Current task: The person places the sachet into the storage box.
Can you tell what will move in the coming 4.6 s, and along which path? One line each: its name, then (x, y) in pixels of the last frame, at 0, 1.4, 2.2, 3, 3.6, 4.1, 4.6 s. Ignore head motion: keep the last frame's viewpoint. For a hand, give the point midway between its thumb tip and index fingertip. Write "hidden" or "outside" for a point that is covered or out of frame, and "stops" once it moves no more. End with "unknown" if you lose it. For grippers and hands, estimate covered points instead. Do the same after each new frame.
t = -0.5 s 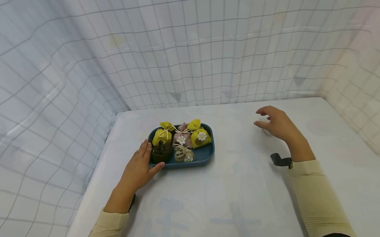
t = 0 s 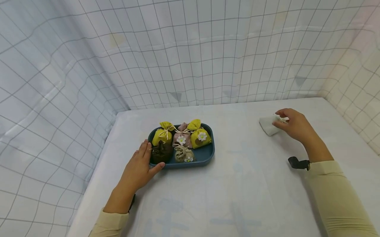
white drawstring sachet: (270, 125) (270, 124) (268, 124) (262, 118) (249, 117) (243, 117) (235, 118)
right hand: (267, 118) (271, 122) (267, 119) (259, 114) (248, 114) (242, 113) (232, 114)

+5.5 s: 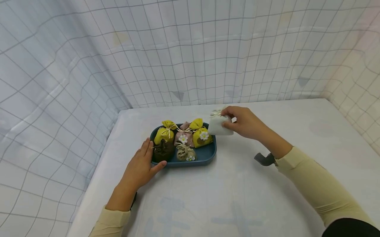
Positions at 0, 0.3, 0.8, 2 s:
white drawstring sachet: (220, 124) (211, 130) (203, 140) (199, 149)
right hand: (216, 121) (207, 127) (198, 137) (197, 146)

